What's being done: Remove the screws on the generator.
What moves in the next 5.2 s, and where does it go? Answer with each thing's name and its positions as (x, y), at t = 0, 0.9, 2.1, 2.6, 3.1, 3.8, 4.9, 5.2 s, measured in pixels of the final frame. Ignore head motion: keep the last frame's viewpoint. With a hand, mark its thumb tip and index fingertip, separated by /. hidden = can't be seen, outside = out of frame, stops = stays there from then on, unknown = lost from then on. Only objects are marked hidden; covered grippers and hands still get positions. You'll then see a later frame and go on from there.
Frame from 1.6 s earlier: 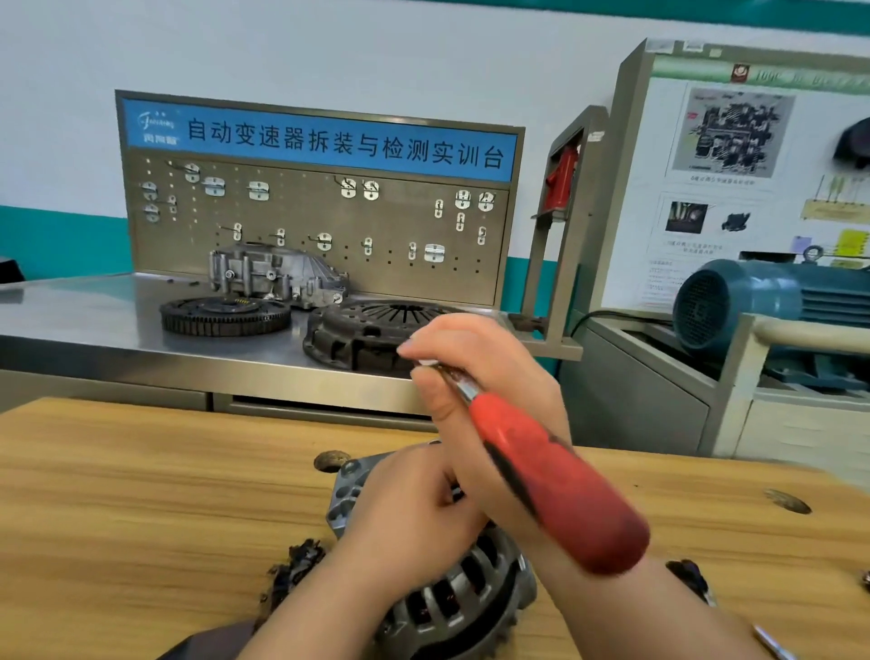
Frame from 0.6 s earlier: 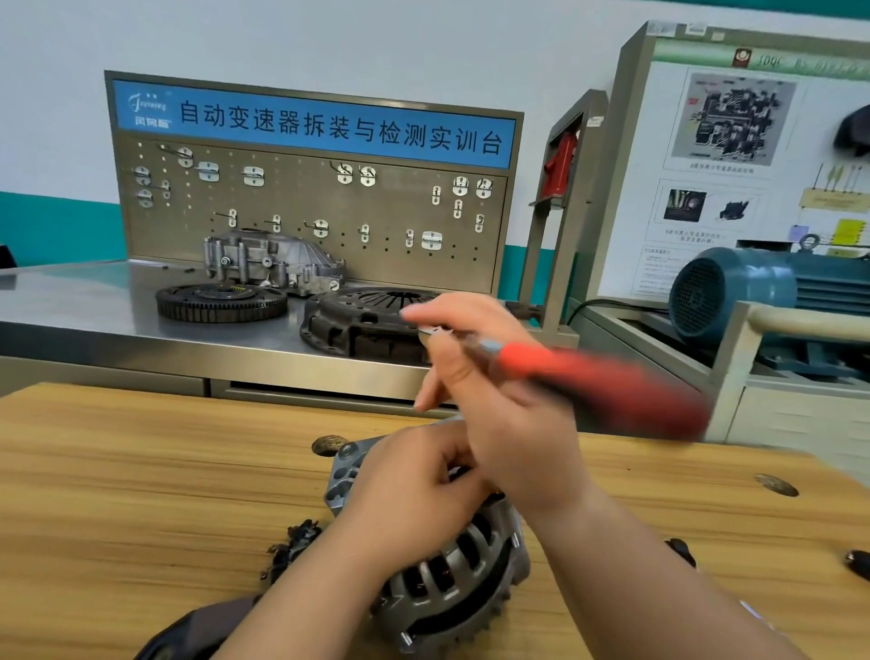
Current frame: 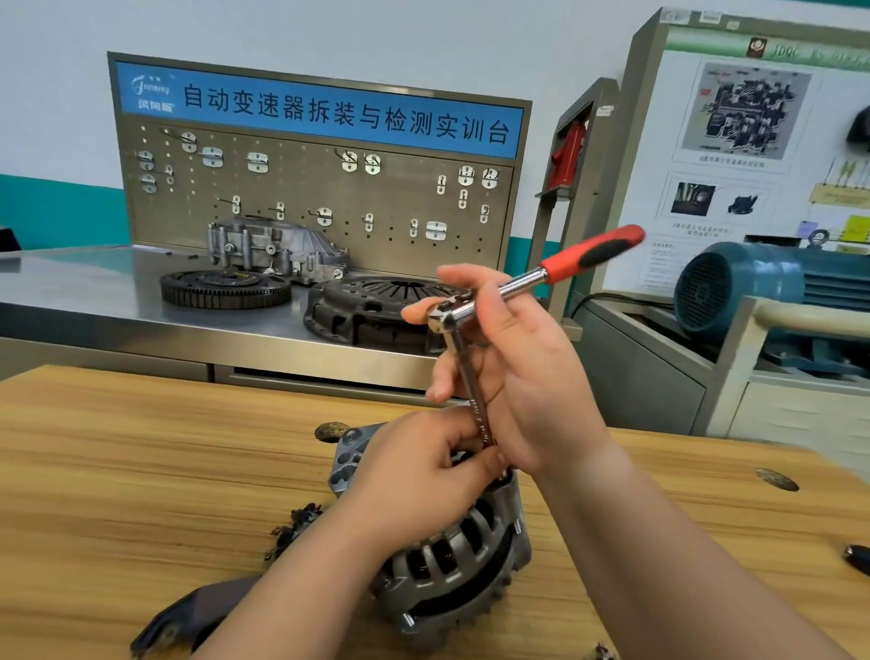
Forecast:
red-handled ratchet wrench with extension and socket: (537, 276) (531, 281) (537, 341) (481, 365) (518, 322) (550, 284) (534, 262) (575, 209)
left hand: (512, 453)/(510, 439) (515, 456)/(512, 433) (510, 453)/(526, 454) (513, 455)/(511, 448) (514, 449)/(514, 453) (517, 455)/(529, 446) (512, 473)/(528, 447) (512, 476)/(522, 476)
right hand: (450, 295)/(425, 278) (476, 289)/(437, 291) (435, 315)/(418, 298) (418, 308)/(395, 313) (424, 300)/(410, 335) (452, 264)/(445, 323) (470, 222)/(440, 298) (504, 158)/(463, 250)

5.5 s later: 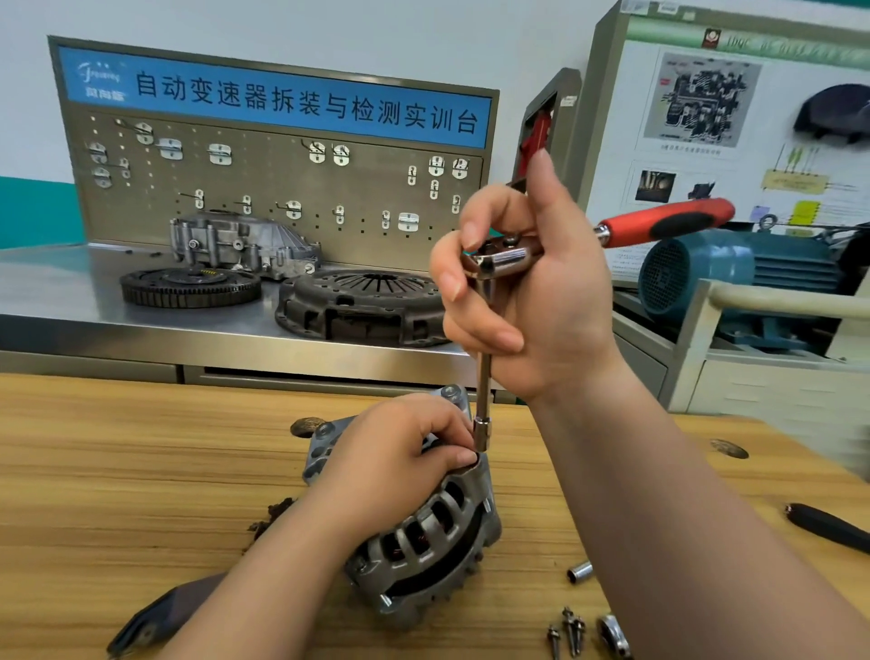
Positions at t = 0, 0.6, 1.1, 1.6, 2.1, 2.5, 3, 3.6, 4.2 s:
red-handled ratchet wrench with extension and socket: (598, 234) (590, 246) (694, 225) outside (838, 398) (774, 435) (461, 343) (411, 379) (346, 475)
long steel bolt: hidden hidden (441, 396) outside outside outside outside hidden hidden
silver car alternator (generator): (411, 510) (411, 510) (411, 510) (411, 510) (411, 510) (411, 510) (411, 510) (370, 532) (416, 469)
left hand: (476, 451)/(475, 464) (475, 430)/(456, 447) (439, 347)/(431, 368) (586, 573)/(576, 587) (606, 568)/(594, 593) (309, 483)/(322, 481) (329, 552)/(331, 498) (340, 558)/(334, 502) (352, 556)/(371, 526)
right hand: (519, 163)/(477, 255) (506, 176)/(463, 255) (604, 146)/(555, 212) (773, 311)/(763, 357) (710, 329)/(711, 371) (643, 330)/(635, 375) (345, 285)/(315, 346) (291, 343)/(268, 404) (236, 433)/(237, 419)

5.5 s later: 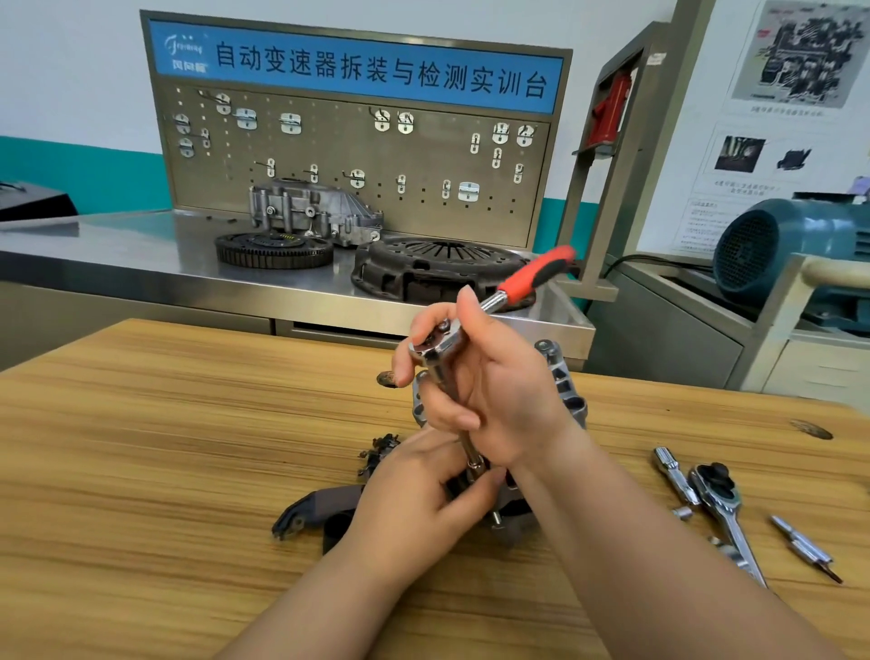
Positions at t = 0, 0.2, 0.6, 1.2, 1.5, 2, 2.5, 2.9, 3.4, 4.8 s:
red-handled ratchet wrench with extension and socket: (496, 301) (501, 304) (531, 321) (518, 301) (549, 336) (527, 310) (498, 305) (489, 302) (531, 317) (484, 383)
left hand: (499, 466)/(484, 485) (500, 466)/(486, 486) (501, 463)/(485, 482) (500, 459)/(497, 475) (501, 456)/(511, 464) (497, 460)/(499, 470) (494, 459)/(478, 488) (496, 464)/(475, 488) (497, 465)/(494, 488) (486, 471)/(478, 488)
right hand: (452, 285)/(415, 340) (446, 303)/(405, 346) (457, 305)/(412, 340) (468, 295)/(420, 335) (467, 320)/(431, 323) (456, 324)/(419, 339) (443, 320)/(418, 330) (456, 311)/(423, 315) (450, 325)/(425, 320) (427, 357)/(408, 341)

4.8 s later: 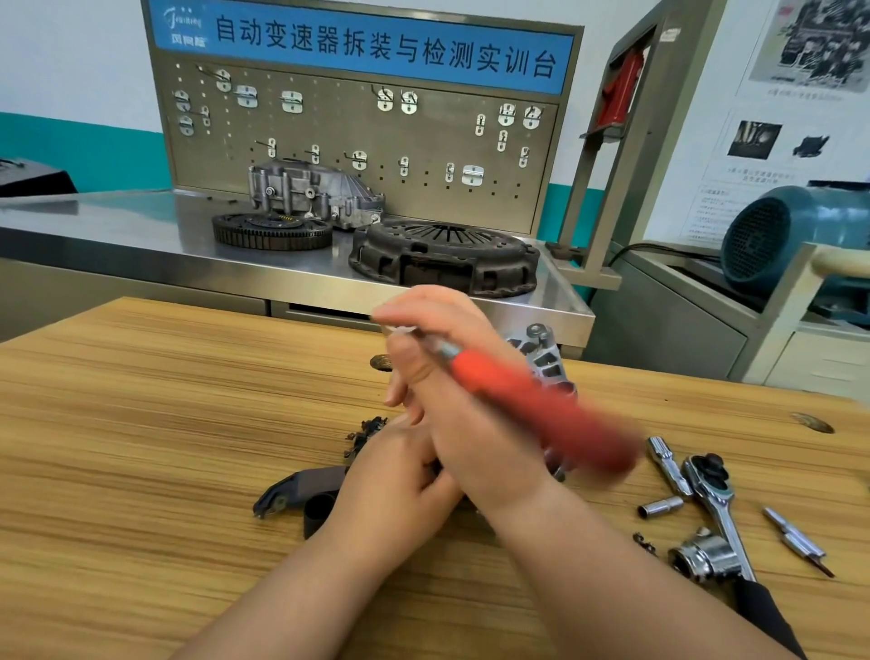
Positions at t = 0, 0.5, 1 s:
red-handled ratchet wrench with extension and socket: (462, 362) (494, 338) (523, 315)

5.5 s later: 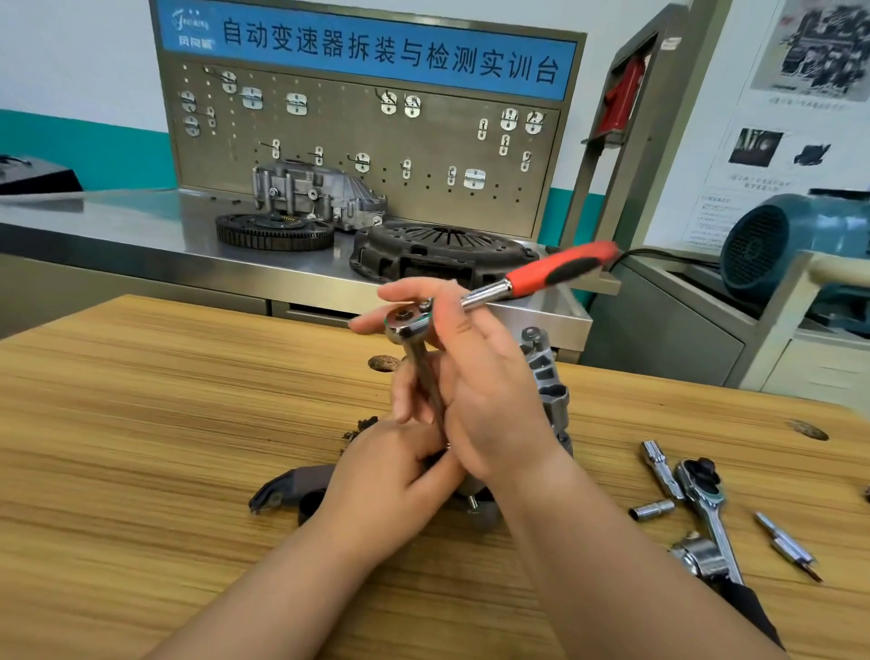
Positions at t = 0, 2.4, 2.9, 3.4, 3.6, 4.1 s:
red-handled ratchet wrench with extension and socket: (503, 287) (487, 308) (488, 317) (488, 327) (495, 284) (487, 286)
left hand: (470, 451)/(446, 478) (463, 454)/(447, 459) (462, 451)/(445, 468) (472, 452)/(452, 480) (473, 444)/(453, 478) (467, 446)/(456, 468)
right hand: (425, 294)/(374, 295) (400, 324)/(366, 340) unknown

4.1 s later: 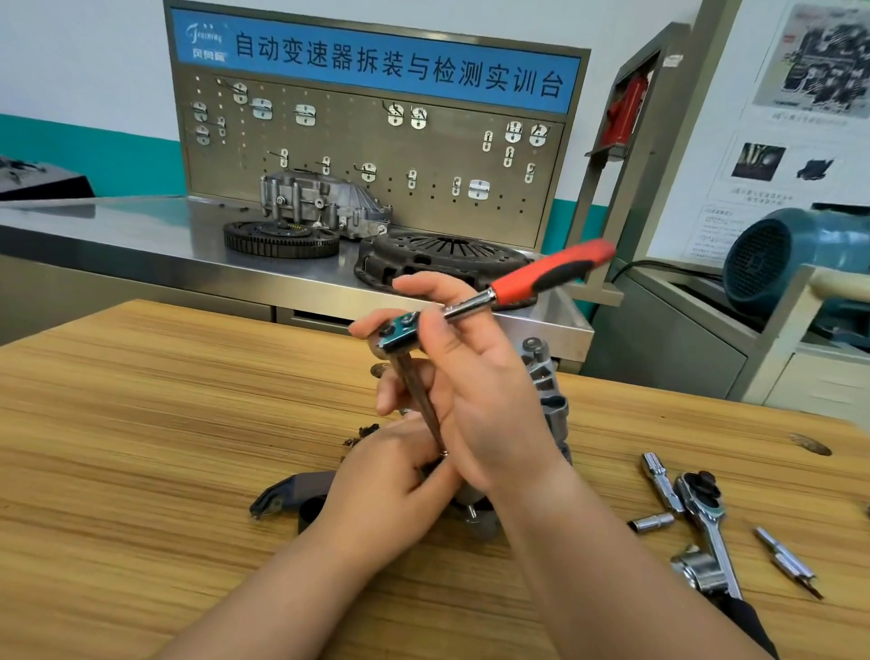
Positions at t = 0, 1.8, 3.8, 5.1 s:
red-handled ratchet wrench with extension and socket: (487, 298) (484, 328) (499, 328) (458, 349)
left hand: (467, 455)/(455, 477) (466, 450)/(446, 486) (467, 451)/(455, 471) (456, 452)/(451, 454)
right hand: (406, 319)/(376, 307) (416, 313)/(382, 307) (434, 312)/(422, 274) (390, 337)/(378, 310)

